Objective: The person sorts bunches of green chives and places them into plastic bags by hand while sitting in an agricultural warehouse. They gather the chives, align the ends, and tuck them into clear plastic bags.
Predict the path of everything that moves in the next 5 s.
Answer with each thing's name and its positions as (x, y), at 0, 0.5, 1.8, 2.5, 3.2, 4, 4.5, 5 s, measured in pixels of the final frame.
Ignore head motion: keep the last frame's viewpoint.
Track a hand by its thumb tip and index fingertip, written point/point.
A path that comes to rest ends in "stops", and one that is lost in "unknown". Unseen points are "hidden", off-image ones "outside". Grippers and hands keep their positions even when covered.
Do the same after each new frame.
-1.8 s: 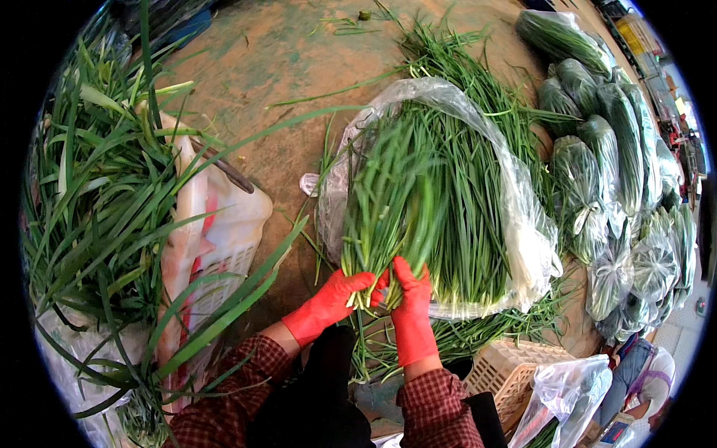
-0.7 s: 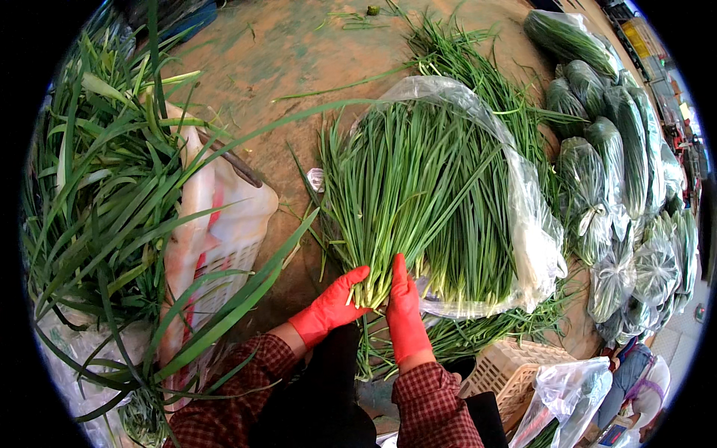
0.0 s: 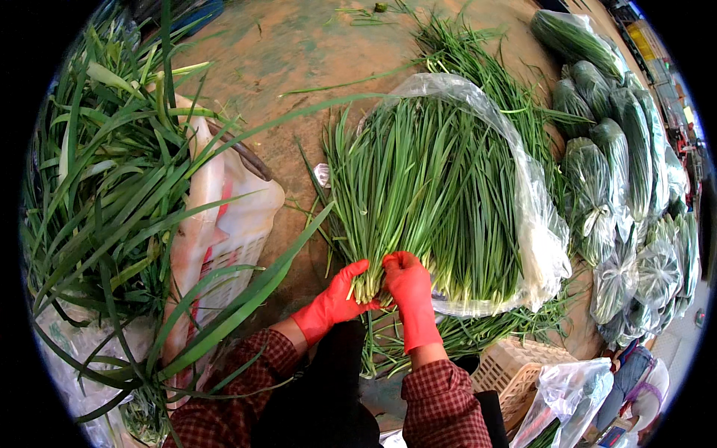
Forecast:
left hand: (358, 261)/(384, 267) (360, 263)/(385, 267) (381, 273)/(389, 267) (383, 274)/(386, 275) (365, 262)/(381, 268) (368, 262)/(393, 268) (371, 267)/(381, 274) (370, 269)/(379, 277)
right hand: (387, 259)/(391, 261) (387, 246)/(391, 258) (393, 265)/(394, 271) (383, 278)/(383, 280) (416, 323)/(419, 323) (414, 278)/(411, 278) (389, 261)/(406, 262) (390, 257)/(389, 271)

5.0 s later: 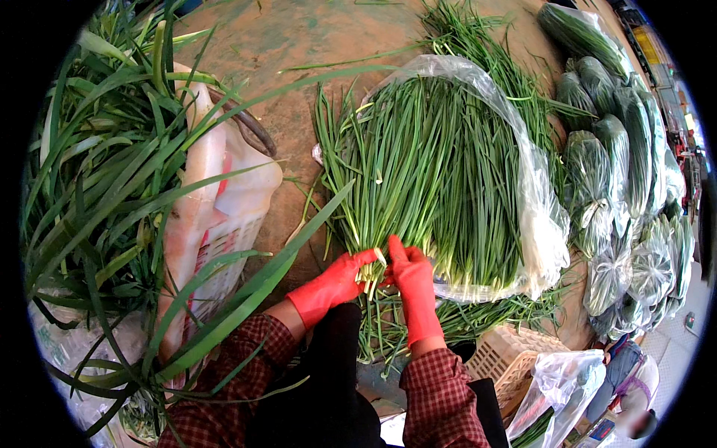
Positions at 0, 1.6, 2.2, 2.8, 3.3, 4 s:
left hand: (374, 251)/(382, 260) (371, 244)/(390, 248) (382, 254)/(390, 251) (381, 257)/(390, 251) (373, 251)/(392, 253) (383, 266)/(384, 258)
right hand: (395, 240)/(392, 254) (417, 246)/(412, 253) (390, 256)/(407, 247) (399, 225)/(403, 199) (422, 282)/(428, 266) (400, 246)/(404, 240)

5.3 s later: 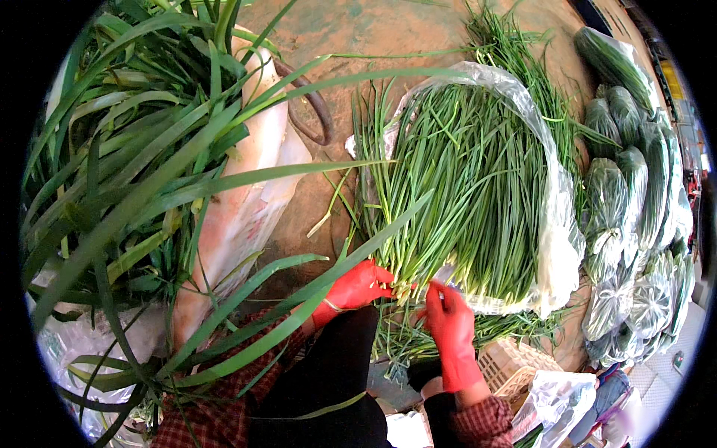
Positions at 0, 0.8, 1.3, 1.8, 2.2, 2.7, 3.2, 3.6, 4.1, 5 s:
bunch of green chives: (417, 196) (425, 195) (407, 189) (409, 189) (411, 188) (409, 191) (409, 189) stops
left hand: (391, 290)/(402, 274) (388, 244)/(411, 259) (379, 259)/(387, 263) (373, 233)/(403, 253) (389, 247)/(406, 258) (391, 247)/(407, 261) (389, 251)/(397, 261) (395, 253)/(400, 264) (392, 250)/(401, 258) (397, 260)/(401, 258)
right hand: (427, 295)/(432, 287) (440, 269)/(443, 265) (451, 269)/(443, 262) (410, 263)/(420, 250) (376, 279)/(388, 284) (399, 337)/(405, 332) (417, 235)/(412, 243) (394, 359)/(402, 359) (432, 260)/(459, 253) (398, 323)/(412, 311)

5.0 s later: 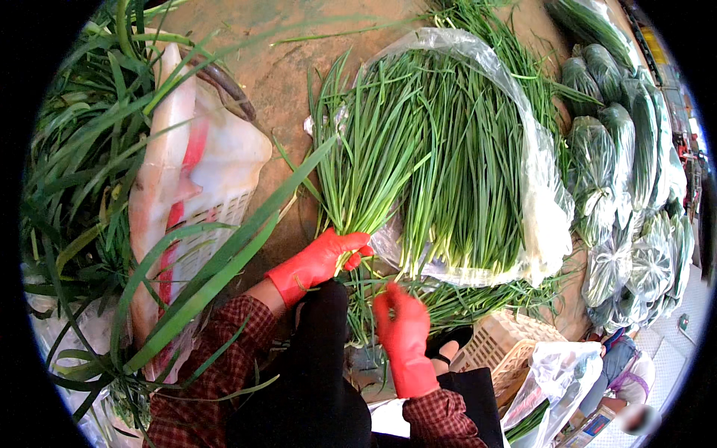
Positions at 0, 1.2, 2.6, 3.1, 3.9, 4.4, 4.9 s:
bunch of green chives: (367, 161) (388, 165) (376, 173) (395, 168) (558, 282) (595, 356) (567, 352)
left hand: (367, 238)/(374, 236) (389, 259)/(399, 250) (384, 267)/(387, 250) (386, 273)/(393, 257) (439, 386)/(457, 322) (487, 418)/(452, 392) (447, 397)/(423, 383)
right hand: (378, 305)/(392, 291) (399, 243)/(404, 241) (436, 241)/(425, 240) (387, 318)/(390, 307) (477, 322)/(463, 285) (458, 420)/(459, 385) (406, 411)/(432, 377)

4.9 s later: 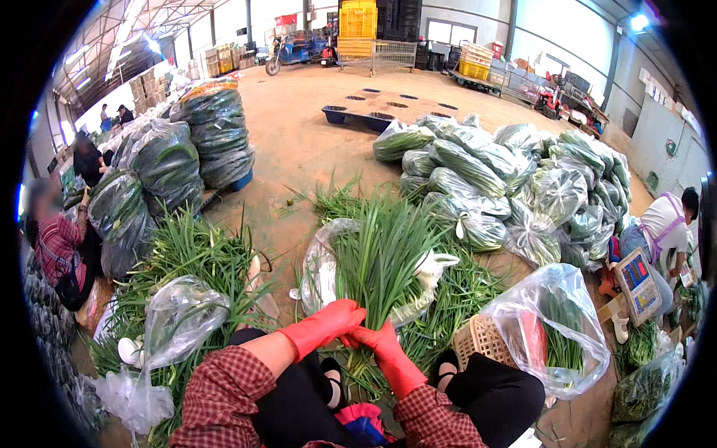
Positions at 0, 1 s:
bunch of green chives: (383, 260) (397, 253)
left hand: (364, 312)/(362, 325) (386, 288)/(365, 297)
right hand: (352, 328)/(357, 314) (352, 333)/(382, 315)

